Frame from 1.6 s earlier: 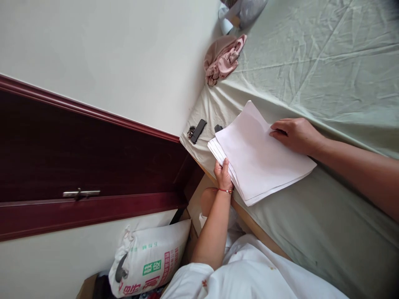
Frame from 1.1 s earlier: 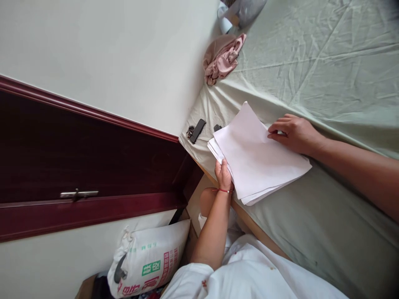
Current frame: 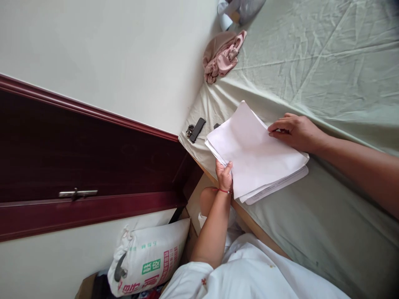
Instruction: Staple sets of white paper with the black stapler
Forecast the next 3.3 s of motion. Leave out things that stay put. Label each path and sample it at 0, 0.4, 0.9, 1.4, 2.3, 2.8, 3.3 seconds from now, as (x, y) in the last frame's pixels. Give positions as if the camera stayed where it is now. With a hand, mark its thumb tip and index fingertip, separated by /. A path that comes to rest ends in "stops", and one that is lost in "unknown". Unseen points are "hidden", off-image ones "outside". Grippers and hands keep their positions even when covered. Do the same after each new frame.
stack of white paper: (253, 154) (254, 155) (215, 124) (218, 104) (237, 138) (245, 138) (240, 139)
left hand: (232, 159)/(225, 152) (233, 158)/(226, 152) (205, 143)/(198, 139) (213, 133)/(215, 127) (218, 162)/(208, 151) unknown
right hand: (270, 134)/(267, 137) (268, 137)/(265, 133) (265, 142)/(265, 112) (268, 131)/(263, 111) (272, 142)/(273, 142) (271, 139)/(272, 138) (269, 147)/(273, 143)

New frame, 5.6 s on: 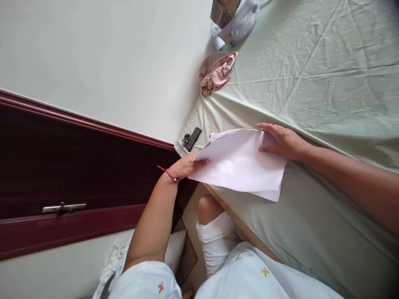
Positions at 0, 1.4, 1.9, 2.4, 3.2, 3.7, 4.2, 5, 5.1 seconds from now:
stack of white paper: (242, 162) (257, 165) (261, 161) (265, 159) (263, 160) (264, 160) (264, 159) stops
left hand: (209, 163)/(210, 164) (218, 158)/(211, 155) (220, 152)/(214, 148) (220, 150)/(217, 151) (220, 149)/(219, 150) (219, 149)/(218, 150) (216, 150)/(211, 145) (217, 154)/(217, 143) (217, 154)/(217, 143)
right hand: (261, 147)/(257, 126) (270, 149)/(272, 153) (271, 145)/(275, 149) unknown

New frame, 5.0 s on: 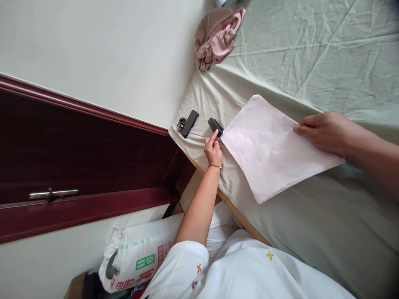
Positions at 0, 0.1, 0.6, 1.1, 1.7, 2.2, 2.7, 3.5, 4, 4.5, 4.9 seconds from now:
stack of white paper: (273, 148) (273, 147) (272, 146) (271, 126) (276, 123) (275, 138) (279, 153) (287, 181) (274, 185) (272, 188) (273, 184)
black stapler: (216, 127) (215, 127) (215, 127) (217, 129) (217, 129) (217, 129) (217, 129) (219, 161) (212, 151) stops
left hand: (216, 142)/(217, 129) (216, 142)/(217, 130) (218, 144)/(217, 129) (214, 150)/(216, 147) (232, 154)/(229, 144) (242, 192)/(237, 172) (205, 140)/(206, 140) (215, 156)/(204, 153) unknown
right hand: (295, 130)/(300, 138) (295, 130)/(299, 138) (294, 127)/(300, 136) (303, 115)/(308, 124) (307, 116)/(312, 124) (307, 138)/(311, 143) unknown

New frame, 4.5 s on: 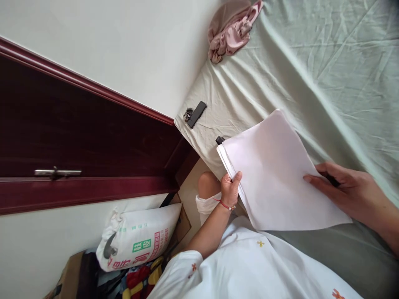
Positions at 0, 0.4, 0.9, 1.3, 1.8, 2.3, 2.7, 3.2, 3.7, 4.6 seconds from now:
stack of white paper: (276, 177) (277, 173) (279, 176) (279, 176) (280, 175) (277, 180) (276, 177) (276, 176) (277, 178) (288, 186)
left hand: (241, 172)/(241, 171) (234, 170)/(238, 167) (233, 170)/(237, 167) (233, 171)/(238, 169) (236, 171)/(240, 171) (234, 172)/(240, 170) (235, 171)/(240, 174) (239, 173)/(241, 178) (234, 171)/(238, 165) (241, 175)/(244, 167)
right hand: (306, 179)/(316, 180) (313, 174)/(325, 179) (314, 174)/(316, 173) (313, 174)/(316, 173) (315, 173)/(315, 173) (314, 176)/(313, 176) (314, 174)/(313, 174) (315, 174)/(315, 175) (315, 176)/(321, 184) (325, 168)/(318, 161)

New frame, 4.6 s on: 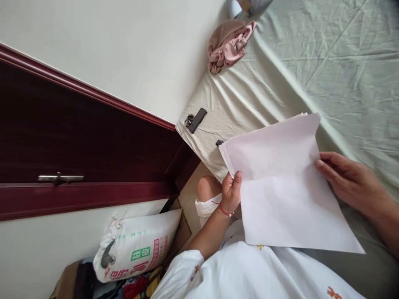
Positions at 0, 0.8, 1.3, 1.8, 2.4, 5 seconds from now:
stack of white paper: (282, 183) (285, 177) (286, 177) (293, 183) (259, 146) (287, 170)
left hand: (239, 173)/(242, 167) (239, 173)/(245, 167) (256, 176)/(255, 166) (267, 184)/(266, 174) (232, 156)/(233, 152) (233, 166)/(230, 169)

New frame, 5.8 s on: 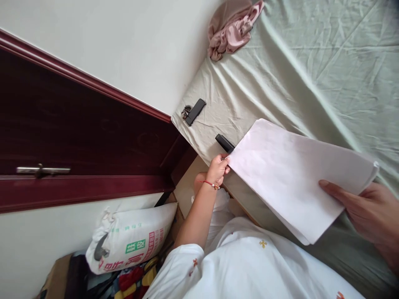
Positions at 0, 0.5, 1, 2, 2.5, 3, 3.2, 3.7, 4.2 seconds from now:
stack of white paper: (296, 174) (298, 172) (300, 170) (301, 169) (297, 163) (290, 170) (292, 171) (287, 179) (291, 173)
left hand: (234, 156)/(230, 158) (224, 154)/(224, 151) (224, 160)/(233, 145) (230, 164)/(233, 146) unknown
right hand: (319, 182)/(316, 186) (324, 188)/(325, 199) (326, 187)/(327, 198) (328, 188)/(336, 204) (328, 183)/(330, 174) (315, 192)/(316, 194) (315, 191)/(315, 186) (315, 192)/(315, 198) (321, 189)/(318, 194)

